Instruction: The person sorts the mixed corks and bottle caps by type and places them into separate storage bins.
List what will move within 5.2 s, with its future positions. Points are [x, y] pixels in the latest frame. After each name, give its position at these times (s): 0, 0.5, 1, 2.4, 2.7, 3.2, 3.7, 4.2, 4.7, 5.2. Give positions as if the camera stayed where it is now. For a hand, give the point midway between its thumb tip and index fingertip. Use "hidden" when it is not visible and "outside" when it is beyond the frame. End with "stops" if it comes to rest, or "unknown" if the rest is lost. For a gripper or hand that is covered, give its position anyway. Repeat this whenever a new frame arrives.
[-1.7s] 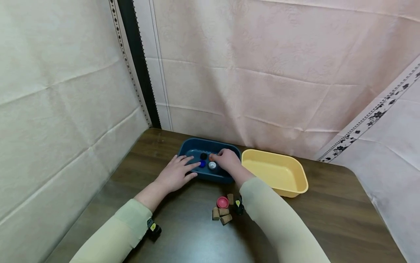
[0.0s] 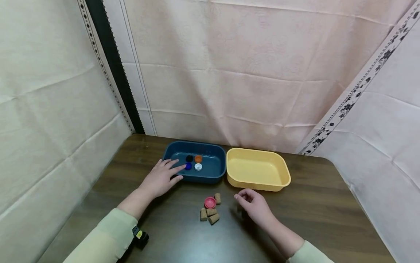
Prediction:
brown cork: [218, 198] [218, 198] [218, 198] [219, 197] [221, 192] [227, 184] [235, 170] [236, 162] stops
right hand: [235, 196] [231, 199] [219, 199] [217, 198] [219, 193] [225, 185] [233, 172] [234, 164] stops

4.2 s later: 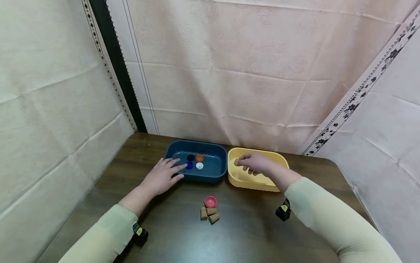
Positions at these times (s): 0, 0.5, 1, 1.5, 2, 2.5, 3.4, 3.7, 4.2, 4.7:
right hand: [235, 164] [235, 165] [234, 164] [235, 166] [236, 165] [239, 159] [236, 183] [235, 192] [225, 206] [215, 218]

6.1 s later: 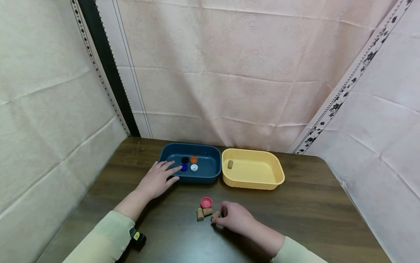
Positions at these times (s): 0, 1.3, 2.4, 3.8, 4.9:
brown cork: [216, 216] [242, 168] [239, 162] stops
right hand: [214, 218] [238, 170] [237, 163] [238, 161] [238, 184]

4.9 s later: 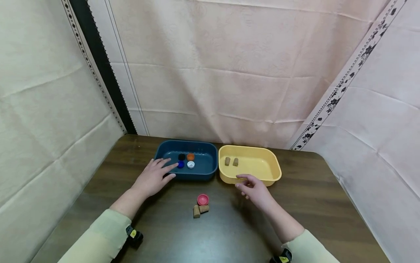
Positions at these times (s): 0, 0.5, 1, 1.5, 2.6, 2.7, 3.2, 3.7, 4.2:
brown cork: [204, 208] [204, 208] [204, 208] [203, 208] [206, 207] [209, 205] [218, 196] [231, 177] [245, 162]
right hand: [234, 181] [232, 188] [215, 199] [201, 205] [202, 205] [204, 203] [213, 192] [227, 174] [241, 160]

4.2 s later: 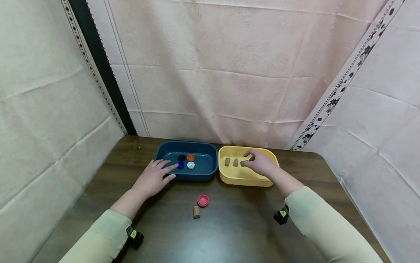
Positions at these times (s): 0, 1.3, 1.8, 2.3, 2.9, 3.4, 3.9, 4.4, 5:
right hand: [240, 161] [244, 161] [243, 161] [246, 158] [249, 158] [241, 181] [235, 190] [213, 199] [193, 209]

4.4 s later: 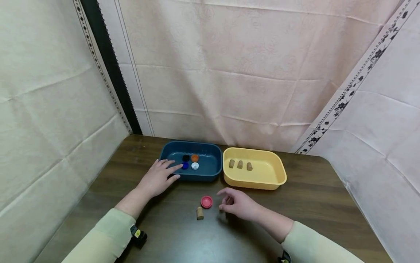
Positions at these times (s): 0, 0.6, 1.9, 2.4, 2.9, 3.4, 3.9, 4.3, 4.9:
brown cork: [200, 213] [200, 212] [201, 210] [214, 193] [235, 176] [252, 167] [256, 162] [257, 161] [258, 165]
right hand: [217, 201] [197, 210] [198, 209] [211, 192] [232, 176] [250, 167] [253, 162] [254, 160] [255, 164]

